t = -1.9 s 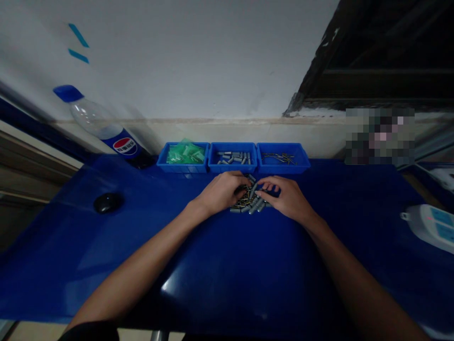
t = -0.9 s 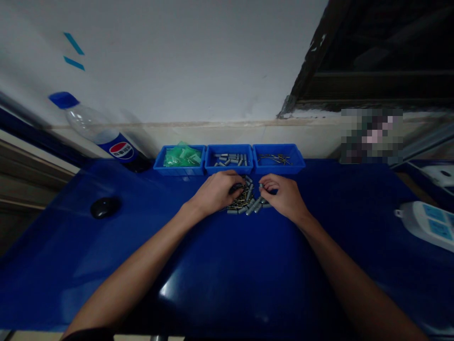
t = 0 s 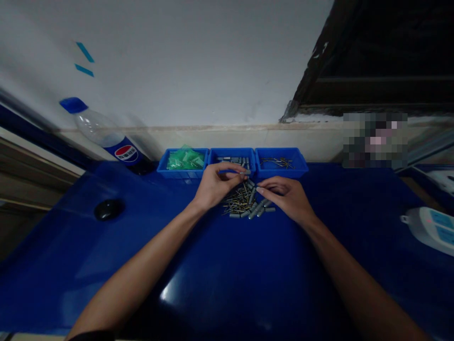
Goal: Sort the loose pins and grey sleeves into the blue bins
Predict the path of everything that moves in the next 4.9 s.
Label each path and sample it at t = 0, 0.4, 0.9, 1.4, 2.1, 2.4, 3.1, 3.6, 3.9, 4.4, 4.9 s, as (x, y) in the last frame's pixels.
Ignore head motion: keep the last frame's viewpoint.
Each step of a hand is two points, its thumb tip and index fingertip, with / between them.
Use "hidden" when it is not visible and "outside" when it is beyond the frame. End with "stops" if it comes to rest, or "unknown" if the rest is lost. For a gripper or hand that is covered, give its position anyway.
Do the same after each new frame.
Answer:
grey sleeve: hidden (262, 198) (263, 194) (256, 187) (237, 167) hidden hidden hidden hidden hidden hidden
grey sleeve: hidden hidden hidden hidden (266, 203) (262, 196) (258, 190) (238, 166) hidden hidden hidden
grey sleeve: (270, 209) (270, 209) (270, 209) (270, 209) (270, 209) (270, 209) (270, 209) (267, 205) (271, 182) (261, 178) (254, 181)
left hand: (245, 177)/(245, 172) (241, 173)/(242, 170) (244, 179)/(249, 177) (254, 188)/(258, 183) (240, 172)/(242, 171) (247, 181)/(251, 179) (259, 191)/(261, 187) (237, 169)/(241, 167) (245, 180)/(251, 178) (256, 184)/(258, 177) (251, 183)/(250, 179)
right hand: (258, 190)/(260, 188) (260, 196)/(260, 197) (260, 194)/(262, 187) (259, 191)/(262, 186) (267, 202)/(265, 198) (269, 200)/(259, 190) (259, 193)/(263, 188) (267, 204)/(268, 203) (269, 184)/(271, 183) (265, 184)/(266, 180) (261, 190)/(258, 182)

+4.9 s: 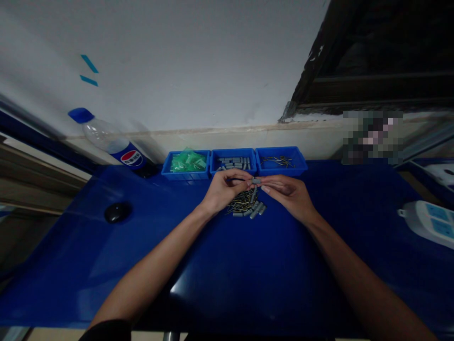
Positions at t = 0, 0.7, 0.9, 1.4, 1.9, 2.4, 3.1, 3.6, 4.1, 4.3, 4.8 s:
grey sleeve: (256, 181) (242, 170) hidden hidden hidden hidden hidden hidden hidden hidden hidden
grey sleeve: (262, 209) (268, 198) (268, 189) (268, 183) (259, 186) (240, 171) hidden hidden hidden hidden hidden
grey sleeve: hidden (260, 205) (260, 205) (260, 205) (260, 205) (263, 199) (264, 183) (256, 184) (238, 167) hidden hidden
grey sleeve: hidden hidden hidden hidden hidden hidden hidden hidden (253, 183) (268, 184) (260, 183)
left hand: (253, 183)/(252, 179) (244, 173)/(245, 170) (247, 177)/(248, 175) (251, 184)/(254, 182) (258, 188)/(256, 184) (240, 169)/(238, 167) (254, 185)/(254, 180) (254, 184)/(251, 181) (238, 168)/(237, 167) (241, 171)/(241, 169) (252, 183)/(254, 176)
right hand: (263, 189)/(260, 182) (265, 198)/(267, 197) (268, 191)/(268, 192) (266, 185)/(269, 183) (259, 192)/(263, 186) (262, 204)/(263, 200) (266, 186)/(266, 180) (258, 191)/(258, 184) (260, 191)/(249, 184) (269, 187)/(261, 184) (263, 187)/(267, 180)

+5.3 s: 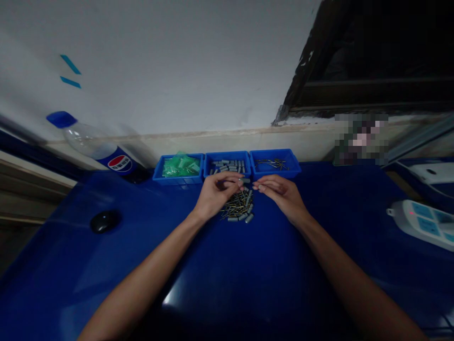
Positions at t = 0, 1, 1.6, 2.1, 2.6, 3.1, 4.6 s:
grey sleeve: hidden (260, 186) (252, 194) (233, 170) hidden hidden hidden
grey sleeve: hidden hidden hidden (251, 205) (258, 193) (254, 192) hidden
grey sleeve: (249, 218) (249, 218) (249, 218) (249, 218) (249, 218) (249, 218) (253, 191)
left hand: (244, 183)/(242, 178) (240, 180)/(239, 177) (252, 193)/(252, 189) (235, 176)/(233, 171) (238, 181)/(239, 177) (254, 196)/(255, 190) (254, 195)/(252, 190)
right hand: (259, 190)/(257, 185) (262, 187)/(260, 180) (252, 196)/(255, 185) (253, 210)/(251, 201) (259, 194)/(259, 194) (254, 197)/(257, 191) (255, 196)/(257, 190)

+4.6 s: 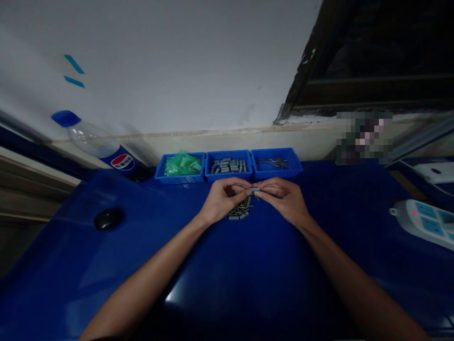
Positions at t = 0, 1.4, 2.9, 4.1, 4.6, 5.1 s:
grey sleeve: (244, 216) (244, 216) (247, 210) (230, 168) hidden hidden
grey sleeve: (234, 218) (234, 218) (234, 218) (234, 218) (240, 209) (254, 190)
left hand: (255, 193)/(253, 189) (239, 177)/(238, 175) (237, 176)/(238, 174) (234, 173)/(231, 165) (234, 176)/(237, 174) (254, 193)/(255, 188)
right hand: (256, 194)/(259, 189) (257, 200)/(250, 198) (252, 210)/(251, 209) (242, 216)/(243, 212) (241, 211)/(240, 208) (254, 192)/(255, 190)

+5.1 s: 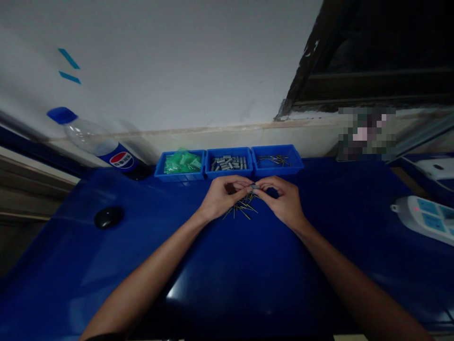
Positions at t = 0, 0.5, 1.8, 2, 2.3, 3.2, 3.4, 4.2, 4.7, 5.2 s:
grey sleeve: (254, 188) (229, 167) hidden hidden hidden hidden hidden hidden hidden hidden
grey sleeve: hidden (252, 188) (256, 185) (251, 185) (228, 165) hidden hidden hidden hidden hidden
grey sleeve: hidden hidden hidden hidden hidden (253, 187) (251, 184) (235, 167) hidden hidden
left hand: (255, 190)/(255, 185) (234, 170)/(231, 165) (254, 191)/(254, 185) (250, 188)/(248, 182) (232, 169)/(226, 162) (233, 174)/(236, 171) (234, 175)/(237, 173) (237, 174)/(235, 166) (244, 184)/(251, 183) (241, 194)/(250, 194)
right hand: (254, 190)/(255, 188) (253, 192)/(247, 186) (255, 186)/(260, 181) (260, 180)/(262, 180) (262, 183)/(260, 183) (254, 191)/(248, 188) (253, 187)/(249, 183) (269, 183)/(272, 181) (268, 205)/(262, 197) (271, 210)/(265, 210)

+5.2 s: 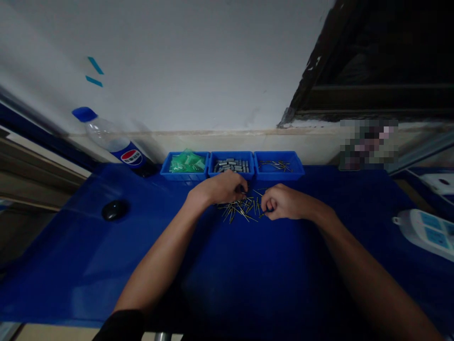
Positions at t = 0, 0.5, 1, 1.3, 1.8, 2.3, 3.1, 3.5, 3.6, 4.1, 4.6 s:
thin metal pin: (266, 210) (271, 183) hidden hidden hidden hidden hidden hidden hidden hidden hidden
thin metal pin: (258, 193) (258, 193) (258, 193) (266, 188) (262, 190) (274, 162) hidden hidden hidden hidden hidden
left hand: (242, 196)/(250, 196) (243, 197)/(252, 198) (240, 196)/(245, 198) (241, 195)/(245, 198) (257, 193)/(255, 198) (251, 187)/(253, 186) (251, 192)/(256, 191) (254, 189)/(254, 193) (254, 188)/(253, 191) (258, 185)/(255, 187) (254, 182)/(252, 181)
right hand: (270, 213)/(264, 213) (271, 183)/(271, 185) (272, 187)/(267, 186) (274, 196)/(271, 197) (268, 196)/(267, 197) (277, 169)/(275, 163) (264, 194)/(264, 195) (266, 190)/(266, 188) (266, 187)/(265, 186) (267, 187)/(266, 184) (269, 190)/(269, 186)

